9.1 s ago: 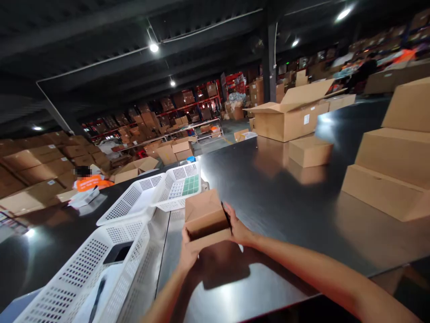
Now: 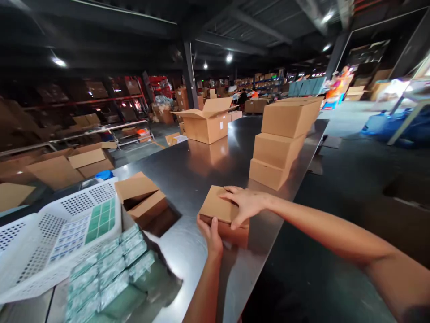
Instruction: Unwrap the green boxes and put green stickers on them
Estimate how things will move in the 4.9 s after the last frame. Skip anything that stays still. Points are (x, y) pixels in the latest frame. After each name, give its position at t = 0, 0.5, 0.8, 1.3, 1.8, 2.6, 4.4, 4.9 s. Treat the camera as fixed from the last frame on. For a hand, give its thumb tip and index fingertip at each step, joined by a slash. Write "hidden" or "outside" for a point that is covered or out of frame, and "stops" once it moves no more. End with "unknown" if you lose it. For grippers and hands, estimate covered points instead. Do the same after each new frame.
small brown cardboard box: (225, 214) (224, 214) (225, 217) (225, 217) (227, 220) (222, 219) (242, 248) (199, 175)
block of wrapped green boxes: hidden (224, 224) (228, 225) (229, 221) (228, 215) (228, 222) (249, 241) hidden
right hand: (235, 227)/(220, 196) (234, 162)/(233, 157) (241, 179)/(244, 179) (259, 228)/(249, 212) (236, 199)/(235, 193) (240, 221)/(230, 206) (266, 200)/(263, 217) (217, 195)/(215, 172)

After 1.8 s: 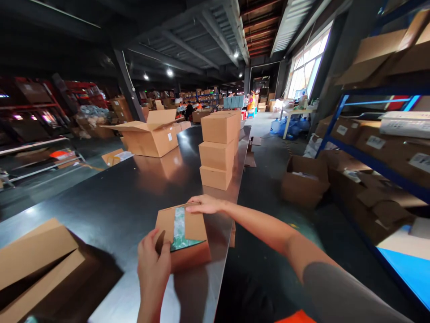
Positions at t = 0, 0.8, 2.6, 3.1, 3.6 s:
small brown cardboard box: (183, 238) (176, 240) (197, 265) (141, 199) (128, 231)
block of wrapped green boxes: (180, 233) (180, 242) (200, 256) hidden hidden
left hand: (162, 237)/(157, 230) (146, 253)/(146, 232) unknown
right hand: (185, 214)/(186, 205) (189, 238)/(178, 224) (209, 206)/(211, 222) (163, 217)/(159, 191) (140, 251)/(147, 225)

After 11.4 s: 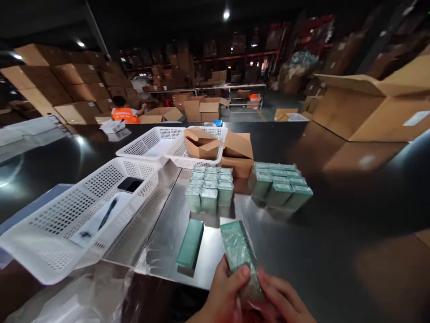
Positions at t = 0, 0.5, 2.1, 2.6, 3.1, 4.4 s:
small green box: (239, 251) (231, 252) hidden hidden (193, 240) (193, 240)
small green box: (210, 201) (210, 201) hidden hidden (241, 275) (216, 248)
clear plastic wrapper: (245, 274) (242, 312) hidden hidden outside outside
left hand: (245, 263)/(243, 256) (244, 298)/(243, 299) unknown

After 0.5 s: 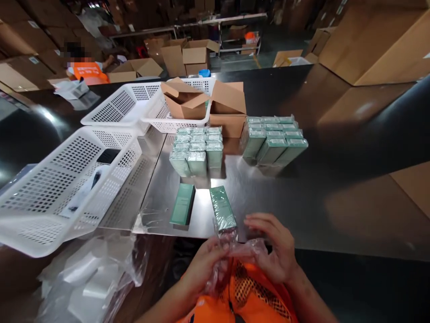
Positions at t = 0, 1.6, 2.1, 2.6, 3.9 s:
small green box: (222, 209) hidden hidden (186, 203) (186, 203)
small green box: (197, 163) hidden hidden (231, 227) (208, 208)
clear plastic wrapper: (232, 254) hidden hidden (235, 279) (185, 269)

